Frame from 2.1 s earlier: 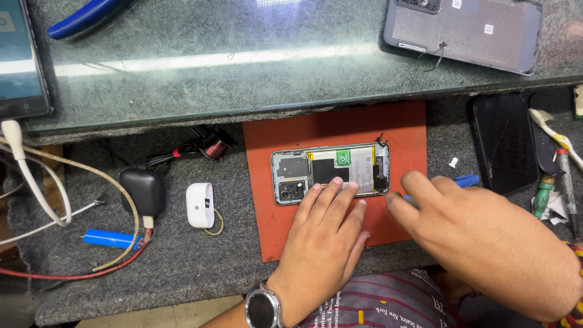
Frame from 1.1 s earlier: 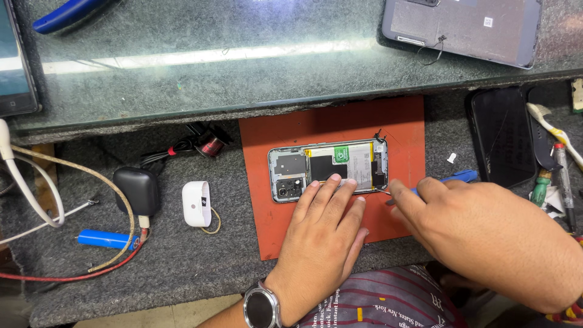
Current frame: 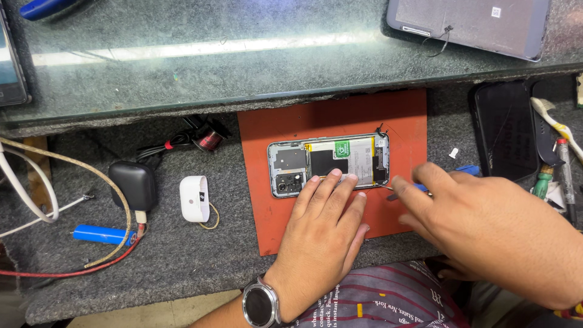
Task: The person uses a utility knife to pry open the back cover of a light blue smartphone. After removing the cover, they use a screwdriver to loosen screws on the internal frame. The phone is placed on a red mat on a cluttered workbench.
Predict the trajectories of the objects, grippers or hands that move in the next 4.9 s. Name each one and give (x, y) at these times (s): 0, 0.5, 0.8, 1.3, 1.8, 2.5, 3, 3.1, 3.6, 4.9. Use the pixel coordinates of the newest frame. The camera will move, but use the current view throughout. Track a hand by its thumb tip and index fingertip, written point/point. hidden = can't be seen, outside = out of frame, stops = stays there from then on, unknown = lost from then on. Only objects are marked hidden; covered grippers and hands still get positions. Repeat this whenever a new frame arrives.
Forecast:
opened smartphone with exposed battery: (328, 166) (328, 166) (328, 165) (329, 167) (339, 157) (343, 152) stops
small silver screwdriver: (389, 189) (411, 190) (408, 188) (413, 189) (423, 169) (417, 162) (409, 163) (410, 163) (412, 165) (415, 165)
left hand: (366, 232)/(362, 196) (365, 232)/(362, 196) (365, 230)/(361, 195) (314, 208)/(304, 161) (319, 199)/(297, 141) (322, 194)/(297, 144) (321, 195)/(295, 144) (320, 195)/(296, 144) (317, 197)/(296, 146) (317, 196)/(298, 151)
right hand: (446, 262)/(409, 191) (439, 218)/(425, 191) (429, 218)/(422, 193) (435, 231)/(436, 197) (431, 186)/(434, 169) (426, 178)/(454, 176) (447, 201)/(436, 185) (446, 202)/(438, 187) (454, 210)/(429, 170) (441, 200)/(424, 161)

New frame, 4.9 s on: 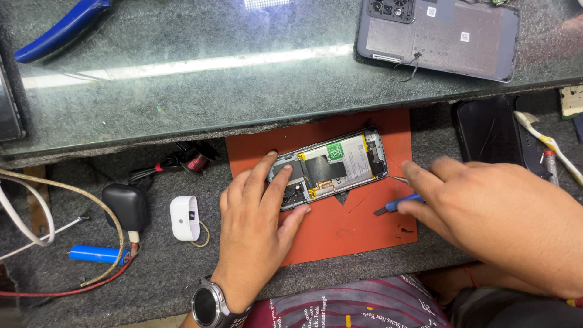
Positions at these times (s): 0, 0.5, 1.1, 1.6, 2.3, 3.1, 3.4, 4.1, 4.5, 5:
small silver screwdriver: (403, 179) (406, 180) (357, 204) (357, 204) (417, 184) (421, 185) (403, 192) (335, 197) (329, 198) hidden
right hand: (428, 215)/(412, 175) (444, 215)/(417, 181) (386, 222)/(375, 206) (382, 220)/(374, 203) (421, 199)/(425, 183) (427, 200)/(428, 184) (407, 208)/(414, 191) (354, 218)/(350, 202) (345, 222)/(360, 213) (338, 231)/(338, 215)

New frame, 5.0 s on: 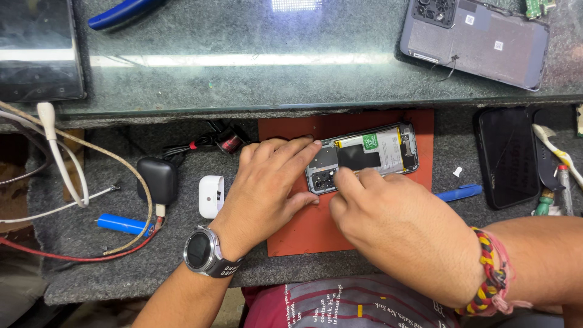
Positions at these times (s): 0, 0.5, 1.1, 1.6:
left hand: (315, 205)/(318, 142) (315, 206)/(319, 146) (315, 206)/(318, 148) (323, 206)/(329, 160)
right hand: (362, 219)/(363, 204) (371, 214)/(370, 199) (376, 210)/(374, 187) (386, 205)/(369, 184)

